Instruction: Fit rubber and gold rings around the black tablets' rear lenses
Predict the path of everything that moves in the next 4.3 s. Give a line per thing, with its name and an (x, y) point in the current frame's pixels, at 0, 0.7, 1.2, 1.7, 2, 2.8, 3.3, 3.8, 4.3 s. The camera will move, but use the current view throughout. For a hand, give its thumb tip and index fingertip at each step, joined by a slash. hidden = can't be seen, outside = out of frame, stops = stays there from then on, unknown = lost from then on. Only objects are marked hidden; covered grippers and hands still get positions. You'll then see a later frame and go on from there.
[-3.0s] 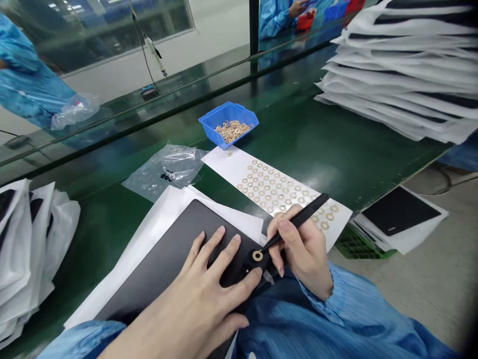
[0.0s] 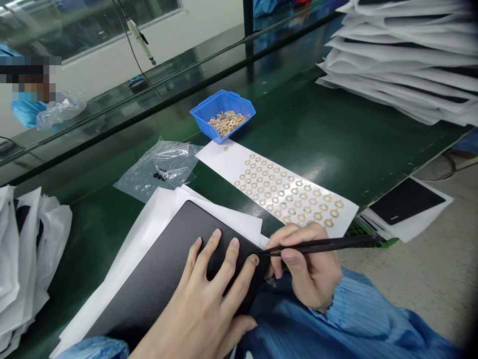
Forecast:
black tweezers: (317, 245) (259, 112) (193, 71) (166, 171) (159, 161) (168, 156) (156, 169) (158, 173) (158, 176)
gold ring sticker: (254, 260) (245, 177) hidden hidden hidden hidden hidden hidden hidden
left hand: (243, 309)/(256, 259) (255, 324)/(247, 254) (236, 276)/(246, 251) (134, 192)/(131, 207) (125, 181)/(137, 212) (147, 177)/(154, 179) (152, 175)/(157, 178) stops
right hand: (285, 248)/(286, 246) (236, 136)/(253, 138) (188, 90)/(194, 92) (164, 180)/(173, 176) (152, 170)/(164, 172) (165, 163)/(168, 160) (152, 175)/(159, 180) (153, 179)/(163, 180) (153, 182)/(162, 180)

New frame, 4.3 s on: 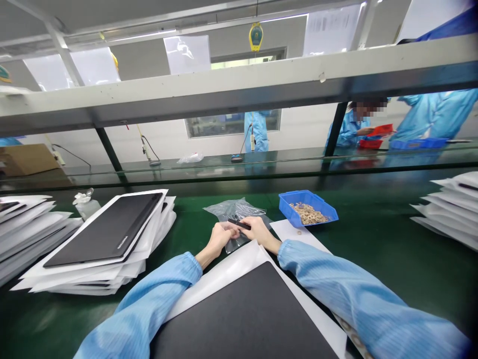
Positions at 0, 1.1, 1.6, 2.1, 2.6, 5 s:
black tweezers: (240, 224) (260, 202) (352, 347) (348, 338) (339, 340) (420, 294)
black tablet on white wrap: (245, 319) (245, 319) (245, 319) (245, 319) (245, 319) (128, 215)
black rubber ring: hidden (252, 213) outside outside outside hidden
left hand: (239, 223)/(240, 227) (220, 216)/(214, 213) outside/(319, 355) (293, 356)/outside (294, 357)/outside (139, 176)/(137, 174)
right hand: (235, 226)/(240, 229) (252, 210)/(259, 215) outside outside outside (379, 275)/(382, 315)

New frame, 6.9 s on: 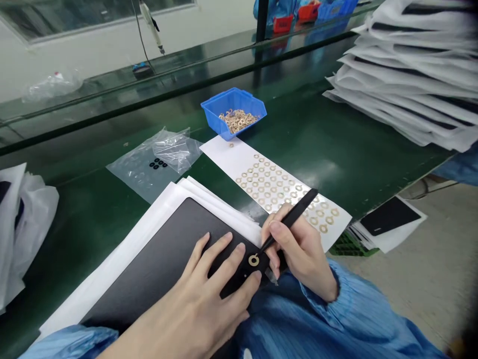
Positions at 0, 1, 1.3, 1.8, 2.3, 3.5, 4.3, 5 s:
black tweezers: (288, 220) (290, 220) (295, 222) (315, 224) (316, 234) (403, 243) (192, 87) (171, 150)
gold ring sticker: (254, 260) (254, 259) (253, 259) (255, 257) (254, 257) (283, 259) hidden hidden
left hand: (243, 300)/(264, 274) (241, 297)/(264, 274) (241, 299)/(259, 269) (244, 293)/(259, 260) (235, 292)/(260, 262) (239, 290)/(248, 253) (248, 296)/(247, 253) (111, 162)/(137, 193)
right hand: (271, 222)/(271, 234) (270, 225)/(272, 233) (272, 230)/(273, 237) (290, 231)/(285, 229) (280, 240)/(281, 237) (325, 235)/(323, 241) (188, 101)/(196, 105) (165, 156)/(173, 159)

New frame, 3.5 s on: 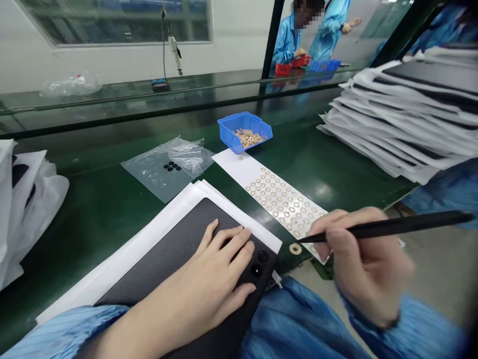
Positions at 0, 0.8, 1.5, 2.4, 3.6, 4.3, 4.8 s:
black tweezers: (385, 228) (219, 108) (187, 156) (182, 157) (175, 166) (185, 150) (215, 171)
black rubber ring: hidden hidden hidden hidden hidden (183, 172) (219, 198)
left hand: (251, 283)/(258, 251) (258, 290)/(257, 252) (136, 158)/(150, 190) (153, 157)/(161, 160) (164, 163)/(168, 165) (133, 163)/(126, 162) (134, 153)/(131, 149)
right hand: (329, 228)/(329, 231) (213, 117)/(218, 122) (181, 160)/(186, 164) (176, 162)/(183, 164) (170, 170)/(175, 169) (175, 160)/(180, 165) (221, 197)/(228, 199)

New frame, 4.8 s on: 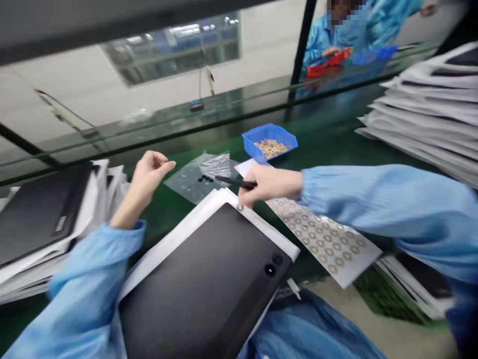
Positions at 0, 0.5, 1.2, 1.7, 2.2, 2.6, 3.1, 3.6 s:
black tweezers: (237, 182) (284, 234) (283, 237) (331, 247) (351, 282) (351, 285) (359, 277) (200, 171)
black rubber ring: (240, 206) (277, 261) stops
left hand: (176, 168)/(175, 165) (253, 260)/(247, 263) (255, 264)/(251, 264) (256, 264)/(282, 266) (258, 264)/(279, 269) (258, 263)/(277, 267) (258, 266)/(265, 259) (260, 273)/(256, 261)
right hand: (241, 206)/(247, 208) (281, 258)/(284, 264) (281, 253)/(288, 262) (298, 242)/(297, 254) (301, 261)/(307, 266) (300, 265)/(307, 272) (300, 266)/(314, 268) (194, 181)/(198, 181)

